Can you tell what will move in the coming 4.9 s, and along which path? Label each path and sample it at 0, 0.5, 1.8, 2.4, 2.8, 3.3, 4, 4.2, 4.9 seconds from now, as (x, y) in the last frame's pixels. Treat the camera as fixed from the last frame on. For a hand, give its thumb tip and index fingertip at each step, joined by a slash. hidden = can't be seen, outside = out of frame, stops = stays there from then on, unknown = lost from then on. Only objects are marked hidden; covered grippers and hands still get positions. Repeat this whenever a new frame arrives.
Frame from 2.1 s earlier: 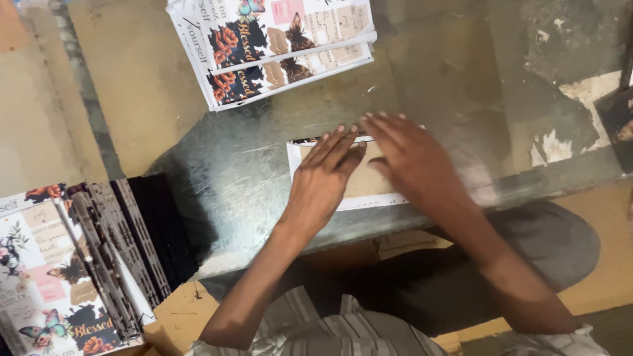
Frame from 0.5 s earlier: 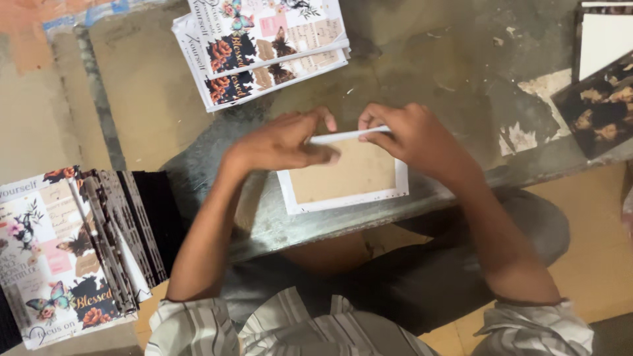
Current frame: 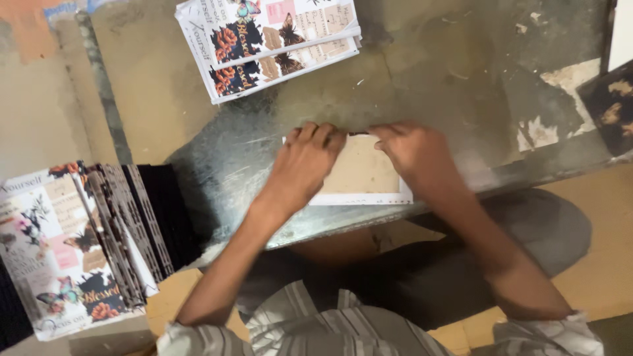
cardboard cover wrapped in butterfly-print paper: (350, 169) (350, 170) (355, 169) (342, 198) (337, 186) (343, 192) (340, 193) (341, 195) (344, 203)
left hand: (315, 160)/(341, 134) (333, 172)/(345, 153) (321, 154)/(306, 116) (311, 174)/(312, 190) (297, 144)/(324, 156) (303, 146)/(324, 159) (308, 142)/(323, 154) (311, 144)/(324, 153) (305, 167)/(310, 156)
right hand: (378, 147)/(374, 132) (356, 171)/(348, 137) (348, 206)/(403, 137) (371, 178)/(377, 141) (393, 138)/(374, 146) (393, 135)/(372, 145) (388, 140)/(373, 153) (384, 144)/(376, 151) (372, 153)/(369, 150)

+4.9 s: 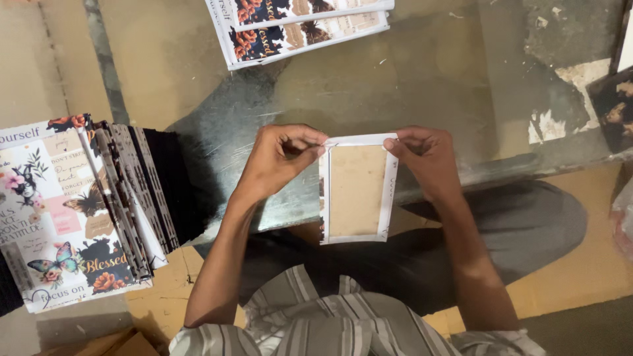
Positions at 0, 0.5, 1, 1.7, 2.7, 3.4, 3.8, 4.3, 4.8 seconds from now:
cardboard cover wrapped in butterfly-print paper: (356, 190) (350, 197) (346, 189) (345, 192) (346, 184) (333, 136) (334, 158) (340, 158) (329, 159)
left hand: (320, 151)/(325, 140) (330, 161)/(332, 122) (320, 169)/(338, 150) (387, 122)/(399, 101) (382, 153)/(344, 156) (294, 101)/(319, 113) (296, 102)/(320, 110) (296, 112)/(311, 135) (308, 111)/(315, 119)
right hand: (387, 142)/(383, 139) (376, 157)/(378, 150) (352, 187)/(353, 136) (353, 187)/(367, 157) (362, 199)/(423, 133) (391, 90)/(369, 99) (377, 107)/(360, 128) (386, 108)/(375, 123) (369, 118)/(358, 130)

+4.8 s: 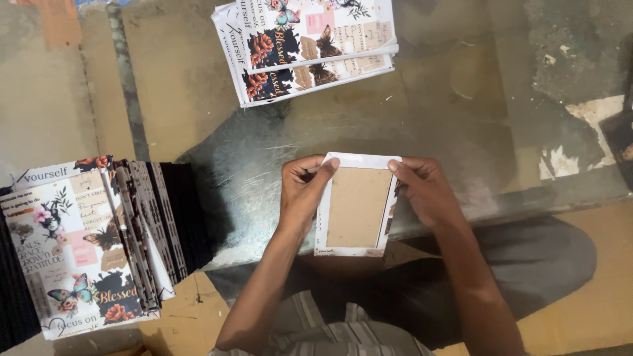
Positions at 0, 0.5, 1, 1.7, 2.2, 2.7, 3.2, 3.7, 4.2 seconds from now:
cardboard cover wrapped in butterfly-print paper: (356, 206) (360, 214) (356, 221) (355, 218) (353, 223) (352, 218) (355, 222) (316, 198) (37, 270)
left hand: (336, 161)/(342, 168) (328, 177)/(335, 166) (348, 202)/(358, 172) (337, 187)/(344, 167) (393, 157)/(395, 124) (411, 138)/(440, 118) (361, 137)/(361, 128) (283, 177)/(289, 167) (82, 339)/outside
right hand: (394, 165)/(383, 175) (388, 176)/(384, 165) (377, 187)/(384, 180) (362, 216)/(363, 180) (363, 221)/(379, 192) (359, 210)/(421, 166) (350, 248)/(385, 175) (362, 216)/(425, 176) (369, 202)/(404, 167)

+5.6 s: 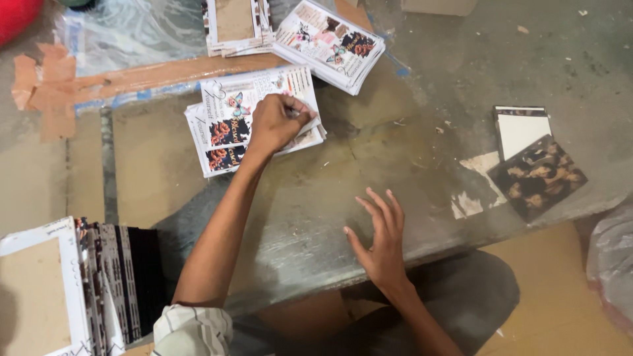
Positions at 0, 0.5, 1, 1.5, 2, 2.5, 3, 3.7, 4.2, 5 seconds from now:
cardboard cover wrapped in butterfly-print paper: (259, 105) (271, 98) (269, 97) (248, 17) (290, 183) (335, 249) (340, 218) (338, 214) stops
left hand: (311, 116)/(305, 115) (308, 104)/(305, 106) (307, 98)/(302, 104) (219, 48)/(228, 52) (150, 140)/(165, 133) (314, 249)/(335, 222) (313, 206)/(329, 177) (318, 205)/(324, 192) (299, 219)/(265, 189) (288, 223)/(301, 193)
right hand: (347, 230)/(359, 200) (353, 230)/(363, 203) (317, 165)/(339, 112) (295, 165)/(317, 113) (336, 203)/(335, 174) (355, 236)/(350, 210) (361, 194)/(355, 182) (337, 216)/(347, 176) (352, 210)/(382, 173) (359, 214)/(353, 210)

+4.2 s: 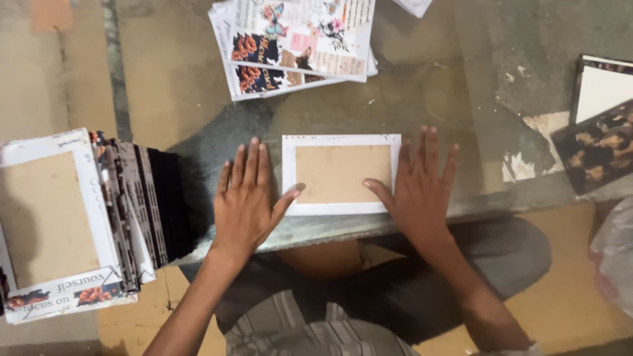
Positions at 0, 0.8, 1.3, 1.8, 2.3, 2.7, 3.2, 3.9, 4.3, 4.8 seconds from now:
cardboard cover wrapped in butterfly-print paper: (341, 174) (344, 177) (349, 216) (350, 196) (344, 194) (339, 184) (342, 217) (350, 225) (340, 229) (345, 232)
left hand: (302, 188)/(261, 146) (294, 204)/(310, 162) (319, 205)/(345, 184) (325, 197)/(340, 175) (294, 200)/(290, 185) (319, 173)/(301, 184) (326, 175)/(335, 186) (329, 196)/(336, 183) (318, 187)/(329, 173) (328, 212)/(342, 190)
right hand: (364, 179)/(405, 138) (374, 187)/(365, 179) (382, 200)/(379, 181) (386, 185)/(373, 165) (375, 199)/(411, 151) (351, 209)/(421, 151) (390, 170)/(370, 176) (381, 184)/(374, 180) (369, 191)/(364, 173) (357, 224)/(358, 177)

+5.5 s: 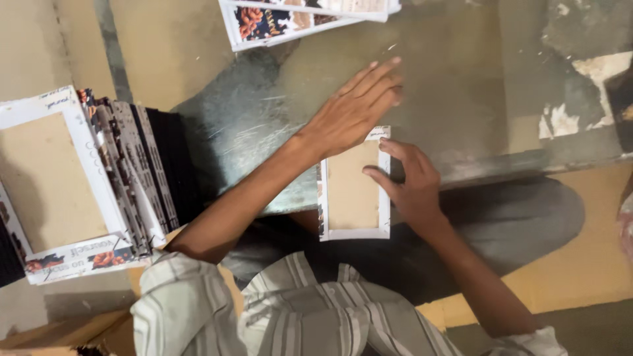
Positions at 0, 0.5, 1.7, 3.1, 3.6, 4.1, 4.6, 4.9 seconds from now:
cardboard cover wrapped in butterfly-print paper: (354, 185) (347, 186) (369, 168) (346, 182) (349, 181) (339, 184) (335, 176) (318, 171)
left hand: (387, 103)/(397, 88) (425, 100)/(442, 81) (349, 119)/(361, 133) (339, 161)/(348, 140) (320, 53)/(323, 75) (397, 107)/(408, 78) (384, 91)/(382, 73) (330, 148)/(328, 131)
right hand: (365, 171)/(386, 144) (356, 174)/(436, 125) (421, 135)/(410, 125) (361, 180)/(375, 130) (357, 184)/(365, 138) (346, 179)/(400, 131) (337, 192)/(390, 123) (346, 176)/(394, 129)

